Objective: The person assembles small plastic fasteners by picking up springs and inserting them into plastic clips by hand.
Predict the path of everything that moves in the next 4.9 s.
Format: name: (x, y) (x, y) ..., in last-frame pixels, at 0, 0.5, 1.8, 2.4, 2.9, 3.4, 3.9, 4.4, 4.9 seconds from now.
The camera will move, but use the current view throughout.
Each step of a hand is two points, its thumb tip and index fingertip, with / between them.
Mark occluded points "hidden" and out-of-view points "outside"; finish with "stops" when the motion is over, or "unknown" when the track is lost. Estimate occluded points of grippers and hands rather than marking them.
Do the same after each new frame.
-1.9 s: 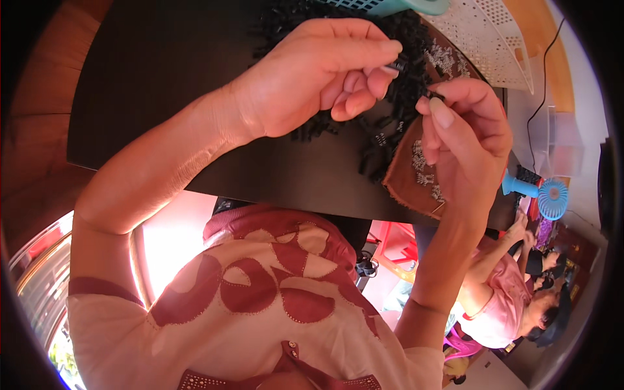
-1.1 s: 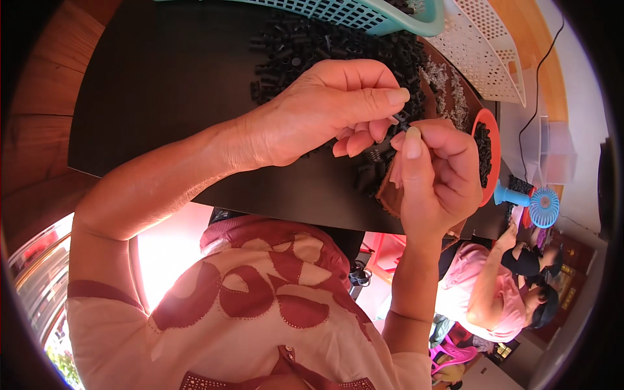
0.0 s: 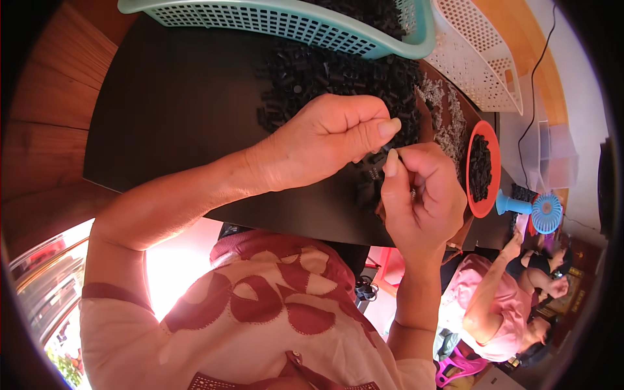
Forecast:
black plastic clip body: (386, 147) (395, 157) (387, 183) (386, 181) (385, 185) hidden hidden hidden hidden
black plastic clip body: hidden hidden hidden hidden hidden hidden (386, 169) (384, 146) (405, 148)
left hand: (395, 128)/(382, 148) (401, 129)/(389, 152) (409, 155)/(383, 181) (407, 151)/(384, 174) (401, 157)/(373, 177) (354, 76)/(359, 130) (353, 58)/(365, 111) (363, 51)/(373, 106) (409, 116)/(388, 157)
right hand: (387, 158)/(401, 158) (390, 171)/(402, 167) (368, 187)/(391, 168) (375, 181)/(393, 158) (364, 191)/(389, 181) (484, 167)/(487, 165) (392, 170)/(391, 156) (386, 150)/(391, 143) (402, 154)/(412, 145)

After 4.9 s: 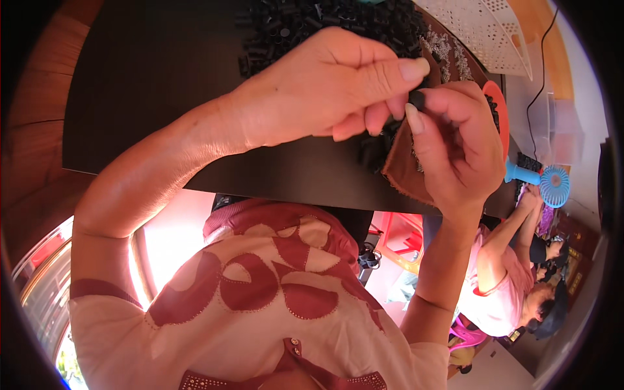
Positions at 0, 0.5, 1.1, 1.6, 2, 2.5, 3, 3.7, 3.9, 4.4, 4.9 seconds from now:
black plastic clip body: (416, 99) (413, 69) (407, 69) (396, 59) (395, 50) (398, 50) (394, 49) (388, 48) (385, 49) (393, 46) hidden
left hand: (422, 58)/(396, 110) (420, 61)/(404, 90) (406, 44)/(400, 71) (397, 30)/(391, 70) (387, 18)/(388, 57) (394, 14)/(394, 54) (395, 9)/(395, 50) (376, 26)/(388, 68) (375, 25)/(387, 68) (382, 24)/(389, 72) (368, 8)/(377, 44)
right hand: (412, 108)/(426, 96) (427, 104)/(432, 92) (395, 123)/(388, 106) (388, 112)/(391, 103) (399, 107)/(396, 97) (413, 107)/(411, 95) (392, 117)/(388, 100) (410, 53)/(409, 32) (397, 59)/(404, 42) (411, 69)/(404, 61) (384, 140)/(385, 131)

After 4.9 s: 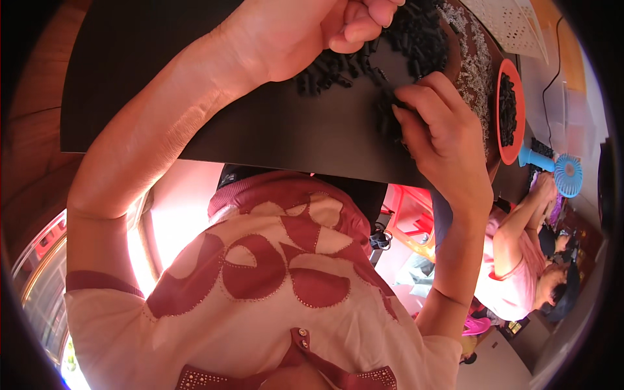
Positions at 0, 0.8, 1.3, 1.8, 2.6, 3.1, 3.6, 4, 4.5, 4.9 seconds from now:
black plastic clip body: hidden hidden hidden hidden (410, 8) (424, 31) (437, 45) (431, 48) (430, 54) (436, 61)
small black plastic insert: hidden hidden hidden hidden hidden (459, 44) (449, 55) (439, 55) hidden hidden
left hand: outside outside outside outside outside/(414, 13) (416, 0)/(421, 33) (433, 10)/(428, 48) (433, 18)/(426, 53) (433, 13)/(419, 53) (445, 19)/(422, 61)
right hand: (405, 109)/(406, 99) (401, 93)/(405, 85) (427, 81)/(428, 69) (431, 68)/(428, 56) (438, 49)/(441, 49) (467, 57)/(467, 38) (456, 65)/(473, 65) (449, 64)/(462, 64) (443, 72)/(457, 69) (431, 86)/(443, 85)

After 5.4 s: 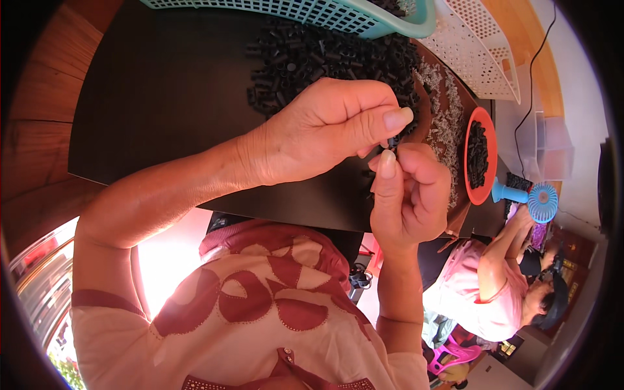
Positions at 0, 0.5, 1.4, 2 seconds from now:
black plastic clip body: (393, 142) (398, 147) (400, 168) hidden
left hand: (405, 113)/(387, 138) (409, 118)/(392, 145) (410, 129)/(371, 160) (360, 41)/(368, 92)
right hand: (379, 153)/(396, 151) (389, 156)/(407, 137) (394, 173)/(416, 161) (453, 134)/(452, 123)

